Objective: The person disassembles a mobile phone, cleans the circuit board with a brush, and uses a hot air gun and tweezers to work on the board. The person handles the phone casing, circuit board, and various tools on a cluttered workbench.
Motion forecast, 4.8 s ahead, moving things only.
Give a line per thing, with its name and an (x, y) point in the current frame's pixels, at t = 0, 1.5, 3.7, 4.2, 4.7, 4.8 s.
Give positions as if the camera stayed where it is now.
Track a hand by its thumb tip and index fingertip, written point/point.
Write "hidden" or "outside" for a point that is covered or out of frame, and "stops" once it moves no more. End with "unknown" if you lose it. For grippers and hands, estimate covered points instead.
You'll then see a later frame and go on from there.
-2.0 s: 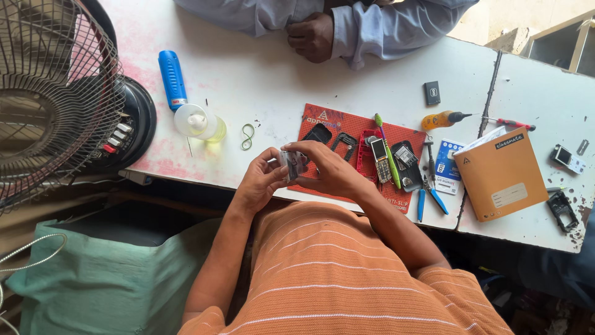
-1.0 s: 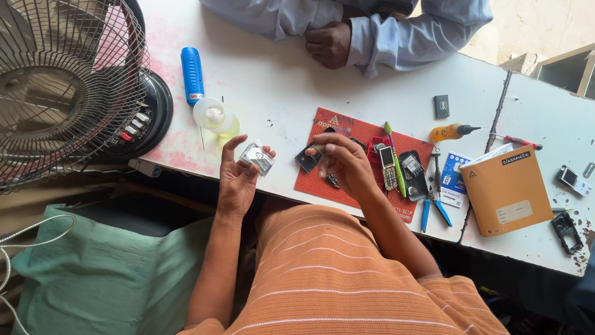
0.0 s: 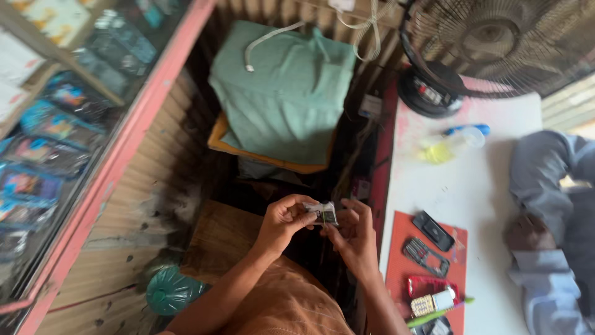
small clear plastic parts packet: (322, 213) (138, 209) hidden hidden hidden hidden
left hand: (316, 213)/(319, 202) (150, 219)/(134, 206) (65, 166)/(42, 149) (273, 250)/(260, 258) (267, 280)/(251, 286) (271, 291)/(255, 297)
right hand: (329, 226)/(345, 204) (205, 186)/(181, 170) unknown

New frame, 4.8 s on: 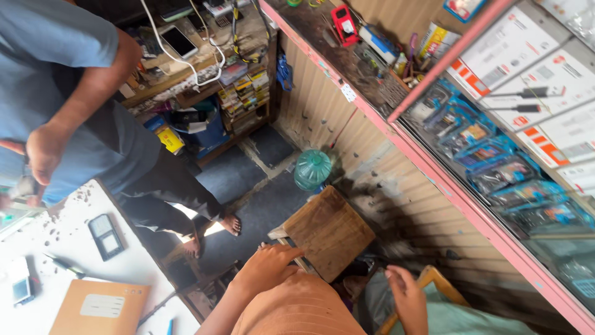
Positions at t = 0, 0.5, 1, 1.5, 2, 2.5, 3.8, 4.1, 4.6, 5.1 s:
phone circuit board with screen: hidden hidden hidden hidden hidden outside outside (132, 334) (156, 197) (207, 125)
left hand: (297, 270)/(299, 253) (226, 227)/(224, 212) (182, 246)/(175, 231) (204, 234)/(195, 220) (249, 187)/(234, 184) (210, 297)/(216, 303) outside (142, 334)/outside (155, 204)/(161, 194) (194, 151)/(207, 144)
right hand: (387, 276)/(388, 270) (347, 236)/(349, 230) (279, 205)/(279, 198) (253, 177)/(253, 173) (235, 128)/(230, 126) (221, 164)/(215, 166) (196, 252)/(194, 257) (155, 274)/(155, 288) (158, 189)/(144, 185) (216, 117)/(207, 109)

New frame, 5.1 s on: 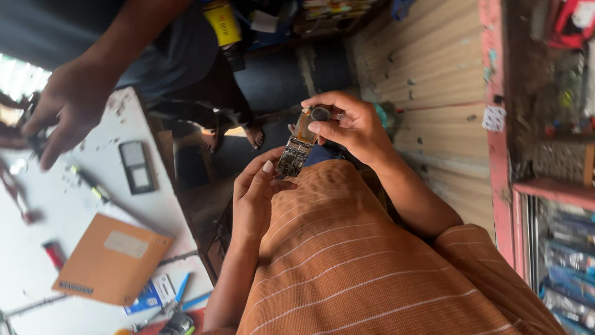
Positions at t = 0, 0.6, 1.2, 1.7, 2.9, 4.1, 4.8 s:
phone circuit board with screen: (299, 144) (459, 65) outside outside stops
left hand: (268, 163)/(286, 151) (437, 75)/(439, 66) outside outside outside outside outside
right hand: (314, 127)/(307, 105) (468, 55)/(472, 32) (545, 36)/(551, 25) (545, 25)/(547, 17) (539, 13)/(540, 5) (539, 23)/(541, 15) (540, 23)/(541, 15)

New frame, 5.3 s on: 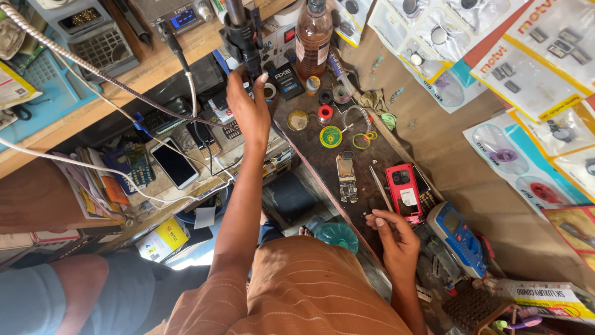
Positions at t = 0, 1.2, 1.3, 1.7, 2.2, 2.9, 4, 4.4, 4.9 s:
black hot air gun: (244, 39) (236, 36) (235, 36) (225, 22) (225, 27) (223, 29) (284, 212) (271, 195) (248, 215)
left hand: (263, 74)/(245, 69) (254, 81)/(236, 70) (249, 85)/(230, 69) (240, 55)/(224, 33) (239, 58)/(225, 38) (236, 61)/(225, 39) (282, 233)/(267, 182) (239, 214)/(238, 191) (199, 217)/(210, 200)
right hand: (378, 221)/(376, 212) (248, 77)/(257, 54) (247, 74)/(255, 54) (250, 71)/(253, 53) (249, 74)/(256, 57) (251, 79)/(260, 68) (285, 217)/(274, 203) (312, 230)/(300, 207) (406, 202)/(375, 159)

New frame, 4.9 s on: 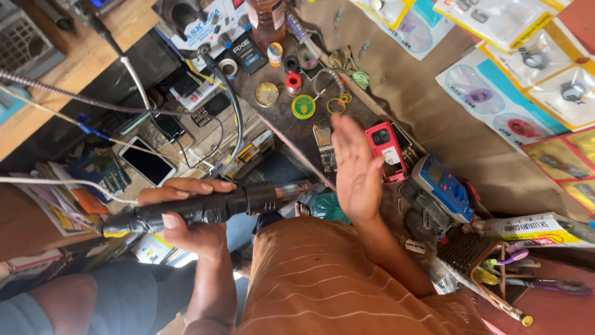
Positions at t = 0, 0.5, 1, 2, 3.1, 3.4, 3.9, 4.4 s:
black hot air gun: (206, 208) (213, 204) (188, 199) (155, 199) (162, 199) (179, 192) (220, 185) (215, 184)
pen-shaped tool with purple end: (304, 37) (304, 37) (304, 37) (304, 37) (393, 131) (399, 163) (373, 164) (358, 163)
left hand: (168, 218)/(180, 197) (174, 215)/(182, 194) (152, 206)/(154, 189) (122, 201)/(126, 189) (131, 200)/(134, 190) (146, 190)/(149, 184) (206, 184)/(199, 174) (205, 182)/(198, 173)
right hand: (385, 164)/(349, 124) (376, 172)/(332, 134) (372, 159)/(371, 149) (352, 136)/(349, 130) (419, 100)/(425, 89) (457, 148)/(425, 125) (410, 154)/(376, 163) (384, 154)/(354, 166)

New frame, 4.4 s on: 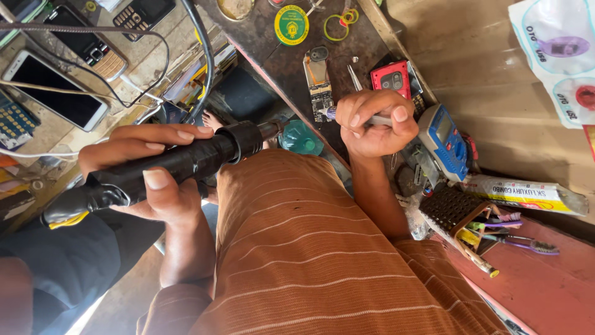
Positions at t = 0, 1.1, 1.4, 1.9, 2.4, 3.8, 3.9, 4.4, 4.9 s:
black hot air gun: (172, 167) (158, 171) (181, 149) (223, 130) (229, 127) stops
pen-shaped tool with purple end: (365, 117) (357, 92) stops
left hand: (155, 174)/(139, 145) (147, 176)/(137, 150) (183, 144)/(169, 128) (247, 120)/(226, 106) (247, 120)/(227, 106) stops
right hand: (405, 111)/(361, 122) (400, 62)/(360, 88) (402, 61)/(362, 89) (401, 64)/(361, 91) (399, 65)/(358, 91) (396, 65)/(358, 93) stops

